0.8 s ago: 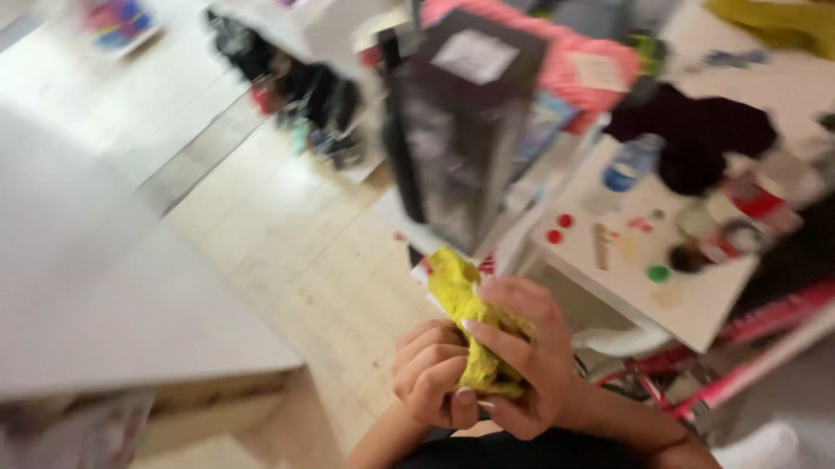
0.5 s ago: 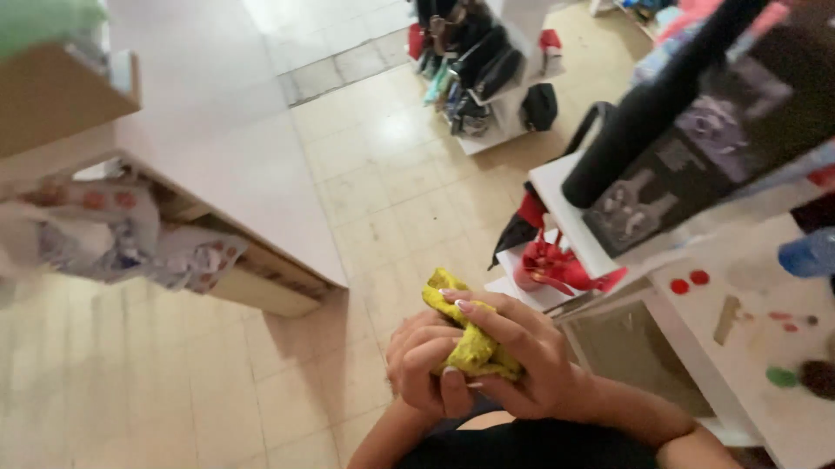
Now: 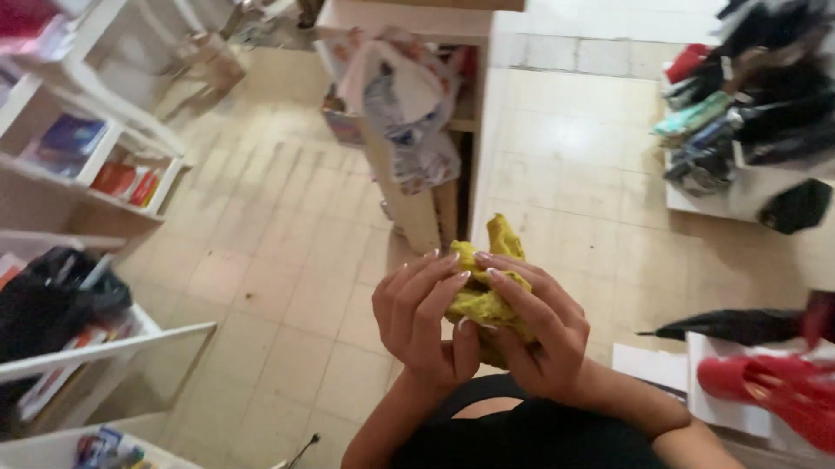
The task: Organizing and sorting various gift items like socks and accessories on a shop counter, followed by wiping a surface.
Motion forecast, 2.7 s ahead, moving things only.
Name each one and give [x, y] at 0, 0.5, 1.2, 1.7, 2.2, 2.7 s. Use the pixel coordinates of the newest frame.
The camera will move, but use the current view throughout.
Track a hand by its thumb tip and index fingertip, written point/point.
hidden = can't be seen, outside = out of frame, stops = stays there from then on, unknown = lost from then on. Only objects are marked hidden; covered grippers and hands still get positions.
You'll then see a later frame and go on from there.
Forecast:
yellow cleaning cloth: [487, 292] [232, 220] [108, 39] outside outside outside
left hand: [461, 320]/[462, 278] [219, 237]/[217, 209] [88, 43]/[74, 31] outside outside outside
right hand: [496, 324]/[497, 279] [252, 235]/[240, 199] [115, 34]/[105, 11] outside outside outside

